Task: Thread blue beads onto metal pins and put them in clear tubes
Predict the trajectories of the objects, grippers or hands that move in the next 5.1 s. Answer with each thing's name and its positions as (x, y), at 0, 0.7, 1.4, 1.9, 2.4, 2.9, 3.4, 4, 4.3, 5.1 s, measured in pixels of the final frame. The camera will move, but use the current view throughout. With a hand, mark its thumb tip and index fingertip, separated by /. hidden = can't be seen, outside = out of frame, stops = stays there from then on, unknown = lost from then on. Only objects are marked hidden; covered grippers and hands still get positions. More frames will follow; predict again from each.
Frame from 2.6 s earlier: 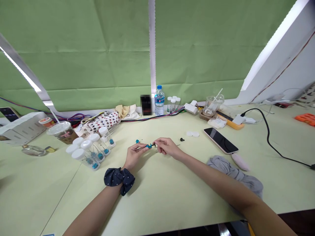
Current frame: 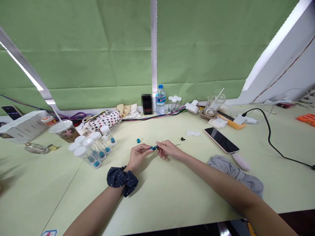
blue bead on a metal pin: (154, 148) (155, 149) (153, 148) (154, 151) (158, 153) (159, 160) (165, 149) (163, 141) (156, 145) (148, 148)
clear tube: hidden hidden hidden hidden hidden hidden hidden (160, 141) (157, 143) (152, 141)
left hand: (152, 150)/(151, 149) (153, 150)/(152, 149) (153, 150)/(152, 148) (153, 150)/(153, 149) (153, 149)/(150, 146) (124, 126)/(126, 126) (137, 124)/(136, 120) (159, 147)/(157, 142) (158, 147)/(156, 141) (155, 143)/(152, 137)
right hand: (156, 143)/(157, 151) (157, 142)/(157, 150) (157, 147)/(157, 148) (155, 148)/(153, 141) (158, 146)/(152, 146) (156, 152)/(150, 155) (163, 137)/(160, 142) (172, 130)/(164, 134) (164, 136)/(161, 141) (164, 137)/(165, 138)

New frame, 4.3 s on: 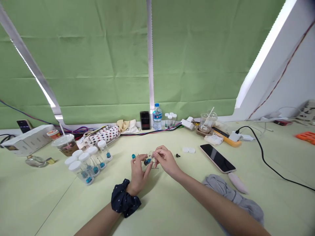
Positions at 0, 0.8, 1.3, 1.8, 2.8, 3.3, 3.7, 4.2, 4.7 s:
blue bead on a metal pin: (147, 161) (140, 164) (143, 166) (145, 167) (145, 164) (145, 165) (146, 167) (144, 169) (129, 153)
clear tube: (149, 159) (145, 157) (142, 156) (151, 161) (150, 159) (152, 159) (153, 160) (150, 162) (132, 145)
white tube cap: (186, 149) (186, 149) (186, 149) (186, 149) (173, 140) (159, 150) (160, 152) (157, 156) (136, 135)
left hand: (149, 164)/(148, 157) (148, 159)/(145, 152) (146, 157)/(143, 151) (153, 165)/(154, 157) (151, 162)/(150, 151) (153, 164)/(151, 157) (153, 166)/(152, 159) (152, 167)/(151, 161) (138, 157)/(132, 152)
right hand: (154, 152)/(152, 157) (157, 153)/(158, 154) (159, 166)/(158, 166) (160, 154)/(159, 156) (173, 143)/(171, 140) (160, 155)/(157, 148) (161, 158)/(158, 151) (158, 162)/(155, 155) (135, 140)/(134, 132)

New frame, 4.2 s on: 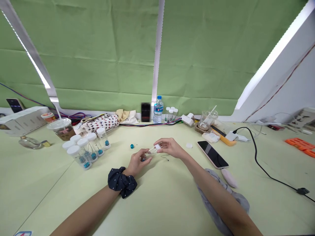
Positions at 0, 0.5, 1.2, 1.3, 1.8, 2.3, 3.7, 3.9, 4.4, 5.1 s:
blue bead on a metal pin: (143, 159) (130, 142) (111, 136) (109, 135) (111, 137) stops
blue bead: (132, 146) (132, 146) (131, 147) (131, 146) (130, 146) (130, 146) (149, 153) (152, 155) (153, 156) (139, 145)
clear tube: (150, 153) (132, 135) (105, 129) (106, 129) (109, 131) stops
white tube cap: (157, 147) (138, 125) (103, 123) (104, 123) stops
thin metal pin: (168, 154) (168, 154) (168, 154) (168, 154) (168, 154) hidden (161, 145) (157, 149) (156, 150) (136, 138)
left hand: (151, 158)/(150, 151) (138, 147)/(132, 141) (131, 147)/(128, 142) (131, 147)/(128, 142) (128, 145)/(126, 140) (130, 146)/(129, 140) (153, 155)/(150, 151) (156, 159)/(153, 155) (157, 160)/(154, 156) (139, 143)/(140, 143)
right hand: (158, 152)/(155, 146) (136, 130)/(135, 121) (106, 126)/(105, 119) (112, 122)/(109, 119) (113, 132)/(111, 127) (129, 135)/(128, 130) (160, 145)/(160, 145) (158, 147)/(159, 147) (156, 148)/(158, 149) (157, 150)/(155, 148)

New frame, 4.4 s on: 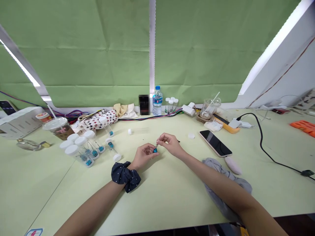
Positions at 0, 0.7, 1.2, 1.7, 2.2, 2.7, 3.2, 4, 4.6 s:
blue bead: (155, 150) (140, 140) (134, 140) (135, 141) (137, 141) (139, 141) (141, 142) (139, 140) (142, 138)
thin metal pin: (157, 144) (135, 133) (129, 135) (131, 136) (136, 133) (138, 133) (138, 134) (136, 135) (140, 132)
thin metal rod: (153, 147) (153, 147) (153, 147) (153, 148) (145, 139) (143, 139) (143, 140) (144, 138) (145, 137)
left hand: (159, 154)/(156, 150) (139, 138)/(141, 138) (132, 136)/(133, 137) (134, 137)/(135, 139) (139, 138)/(139, 141) (140, 139)/(141, 141) (141, 138)/(141, 140) (139, 137)/(139, 138) (144, 139)/(143, 136)
right hand: (158, 142)/(160, 143) (159, 144)/(156, 142) (146, 140)/(144, 138) (153, 149)/(153, 148) (148, 139)/(145, 139) (147, 139)/(143, 138) (147, 139)/(142, 139) (149, 137)/(144, 138) (149, 136)/(144, 137)

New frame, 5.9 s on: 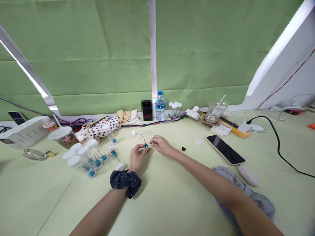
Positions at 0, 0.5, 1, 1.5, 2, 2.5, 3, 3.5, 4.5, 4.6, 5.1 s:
thin metal pin: (144, 139) (146, 140) (146, 141) (147, 141) (146, 141) (148, 142) (146, 141) (148, 142) (145, 142) (147, 142) (150, 142)
right hand: (152, 144)/(150, 145) (153, 143)/(152, 145) (153, 143)/(152, 145) (152, 144)/(153, 148) (152, 144)/(152, 146) (152, 143)/(153, 147) (152, 145)/(151, 146) (152, 145)/(152, 147) (152, 145)/(152, 148) (152, 146)/(152, 149) (154, 149)/(154, 151)

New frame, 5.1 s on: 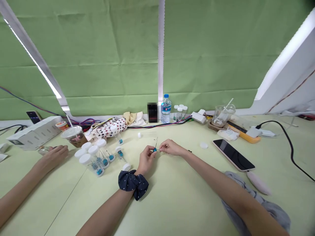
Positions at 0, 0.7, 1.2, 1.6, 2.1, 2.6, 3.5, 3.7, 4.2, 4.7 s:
small black fitting: (190, 151) (190, 151) (190, 151) (190, 151) (190, 151) (188, 150) (163, 149) stops
thin metal pin: (156, 144) (149, 140) hidden hidden hidden hidden (150, 148) (150, 148) (152, 149) (153, 150)
thin metal rod: (159, 150) (170, 155) (168, 157) (168, 157) (168, 157) (168, 157) (168, 157) (168, 157) hidden hidden
left hand: (156, 152)/(155, 150) (154, 148)/(154, 145) (152, 147)/(153, 145) (152, 147)/(154, 145) (153, 148)/(155, 145) (154, 149)/(155, 146) (156, 151)/(156, 150) (156, 151)/(157, 151) (157, 152)/(157, 152) (158, 153)/(158, 152)
right hand: (160, 150)/(160, 152) (172, 152)/(171, 153) (199, 145)/(200, 140) (200, 148)/(199, 143) (199, 151)/(194, 143) (188, 155)/(186, 153) (163, 152)/(163, 148) (164, 153)/(163, 148) (165, 153)/(163, 149) (166, 150)/(165, 148)

